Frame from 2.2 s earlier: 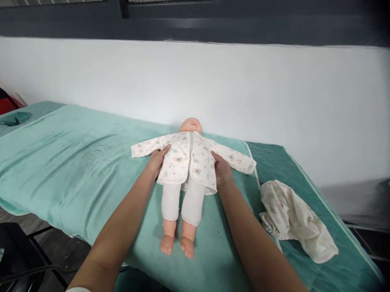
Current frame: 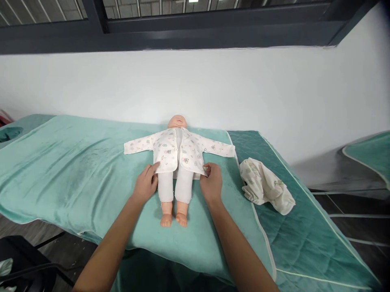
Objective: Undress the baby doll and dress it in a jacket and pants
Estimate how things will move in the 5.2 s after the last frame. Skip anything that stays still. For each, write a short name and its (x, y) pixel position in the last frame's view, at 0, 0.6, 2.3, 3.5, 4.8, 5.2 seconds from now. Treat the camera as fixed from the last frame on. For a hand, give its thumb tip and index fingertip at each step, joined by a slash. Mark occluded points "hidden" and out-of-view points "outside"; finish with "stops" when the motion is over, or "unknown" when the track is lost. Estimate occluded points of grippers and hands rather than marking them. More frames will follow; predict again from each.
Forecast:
white printed baby jacket: (179, 150) (177, 151) (172, 158) stops
white printed baby pants: (265, 185) (265, 185) (251, 184) hidden (171, 262) (159, 246)
left hand: (154, 175)/(160, 163) (144, 153)/(147, 160) (176, 229)/(178, 212) unknown
right hand: (204, 174)/(203, 167) (208, 159)/(206, 166) (262, 183)/(255, 176) unknown

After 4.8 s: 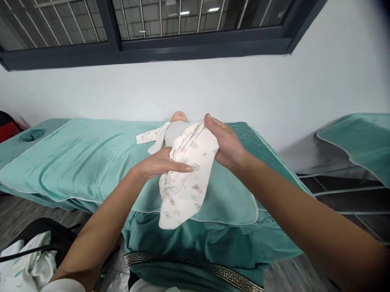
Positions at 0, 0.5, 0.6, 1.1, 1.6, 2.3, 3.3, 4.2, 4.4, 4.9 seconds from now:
white printed baby pants: (187, 174) (179, 173) (181, 174) (180, 168) (180, 171) (181, 183) (182, 176) (179, 166) (174, 166) (179, 162)
left hand: (192, 164)/(195, 151) (183, 156)/(185, 153) (186, 167)/(187, 167) (179, 150)/(181, 145) (181, 148)/(184, 148) (188, 170)/(188, 169) (190, 168)/(191, 162) (182, 151)/(181, 148) (176, 152)/(174, 151) (180, 147)/(178, 146)
right hand: (205, 117)/(193, 129) (184, 153)/(177, 151) (190, 139)/(182, 143) (188, 139)/(183, 139) (191, 138)/(184, 135) (191, 176)/(187, 175) (201, 165)/(202, 161) (198, 153)/(198, 148) (188, 155)/(185, 148) (181, 144)/(183, 146)

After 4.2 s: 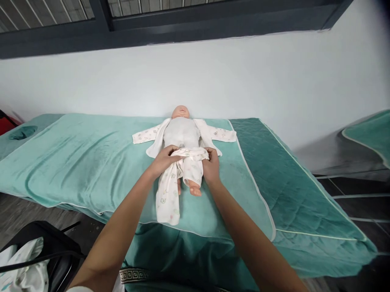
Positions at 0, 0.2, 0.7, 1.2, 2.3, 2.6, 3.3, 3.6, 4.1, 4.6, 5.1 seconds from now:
white printed baby pants: (179, 174) (173, 175) (179, 169) (177, 171) (181, 164) (183, 164) (187, 182) (191, 188) (183, 194) (185, 188) (180, 176)
left hand: (183, 156)/(182, 153) (175, 159)/(173, 156) (181, 152)/(178, 150) (174, 149)/(171, 149) (175, 152)/(174, 151) (180, 158)/(180, 154) (177, 174)/(181, 182) (185, 189)/(185, 184) (171, 201)/(170, 199) (169, 184)/(170, 187) (163, 162)/(162, 161)
right hand: (201, 158)/(202, 151) (190, 162)/(186, 152) (181, 147)/(184, 149) (176, 164)/(174, 156) (180, 156)/(175, 149) (183, 153)/(184, 150) (182, 165)/(179, 166) (185, 169)/(180, 172) (182, 177)/(183, 178) (178, 175)/(181, 175) (180, 165)/(179, 166)

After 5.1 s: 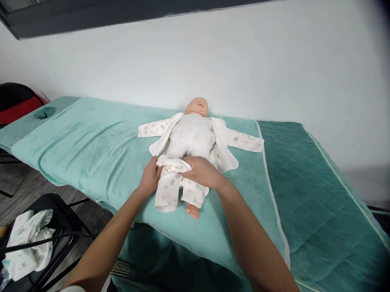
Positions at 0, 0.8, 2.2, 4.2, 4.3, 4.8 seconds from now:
white printed baby pants: (179, 182) (185, 175) (187, 175) (189, 168) (189, 166) (188, 165)
left hand: (162, 163)/(163, 162) (163, 152)/(166, 152) (187, 151)/(182, 152) (176, 138)/(178, 136) (176, 139)/(179, 135) (176, 138)/(178, 131)
right hand: (180, 171)/(180, 172) (198, 148)/(196, 158) (196, 148)/(195, 147) (204, 146)/(208, 143) (202, 144)/(207, 141) (203, 140)/(207, 139)

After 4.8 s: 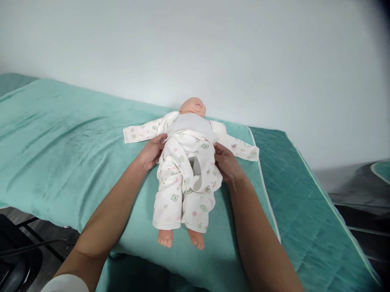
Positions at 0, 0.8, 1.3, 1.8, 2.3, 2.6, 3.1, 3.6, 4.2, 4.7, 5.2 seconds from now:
white printed baby jacket: (191, 135) (191, 135) (191, 135) (191, 135) (191, 135) (191, 135) (191, 135) (191, 135) (186, 138) (187, 143) (192, 143)
white printed baby pants: (186, 179) (184, 177) (182, 177) (182, 178) (181, 179) (182, 174) (182, 174) (181, 171) (179, 172) (178, 174) (178, 175)
left hand: (173, 146)/(174, 136) (167, 140)/(169, 133) (167, 134)/(170, 133) (172, 132)/(174, 130) (177, 129)/(170, 132) (176, 119)/(170, 121) (168, 124)/(168, 125) (153, 139)/(145, 137) (157, 155)/(158, 149) (130, 159)/(133, 148) (160, 172)/(165, 166)
right hand: (206, 151)/(209, 149) (213, 143)/(215, 141) (207, 144)/(208, 141) (204, 143)/(209, 149) (202, 131)/(203, 137) (202, 124)/(204, 132) (205, 129)/(207, 133) (207, 148)/(208, 144) (189, 174)/(185, 167) (191, 181)/(183, 176) unknown

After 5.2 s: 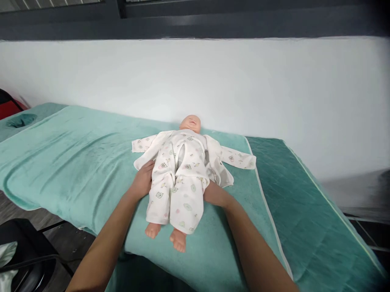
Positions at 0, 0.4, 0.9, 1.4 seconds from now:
white printed baby pants: (179, 180) (181, 180) (186, 184) (186, 184)
left hand: (162, 177)/(167, 172) (166, 181)/(167, 179) (165, 180)/(165, 185) (171, 144)/(173, 145)

